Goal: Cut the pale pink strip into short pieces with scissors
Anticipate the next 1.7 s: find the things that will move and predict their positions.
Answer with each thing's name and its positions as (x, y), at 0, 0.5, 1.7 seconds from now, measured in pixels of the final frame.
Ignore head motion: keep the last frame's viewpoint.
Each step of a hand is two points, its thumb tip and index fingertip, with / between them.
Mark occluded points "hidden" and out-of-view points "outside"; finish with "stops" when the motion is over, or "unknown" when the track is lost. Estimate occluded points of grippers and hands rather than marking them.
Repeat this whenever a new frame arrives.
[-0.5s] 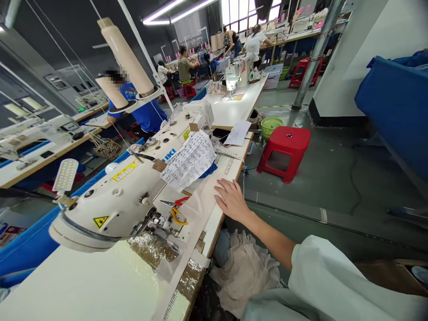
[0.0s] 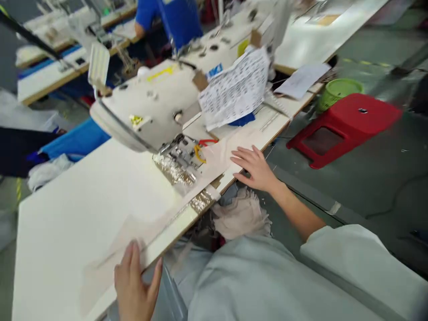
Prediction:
pale pink fabric strip: (175, 210) (178, 261) hidden
left hand: (155, 262)/(136, 244) (153, 315)/(149, 308) (225, 240)/(230, 235)
right hand: (233, 174)/(229, 161) (225, 215)/(221, 214) (225, 213)/(226, 215)

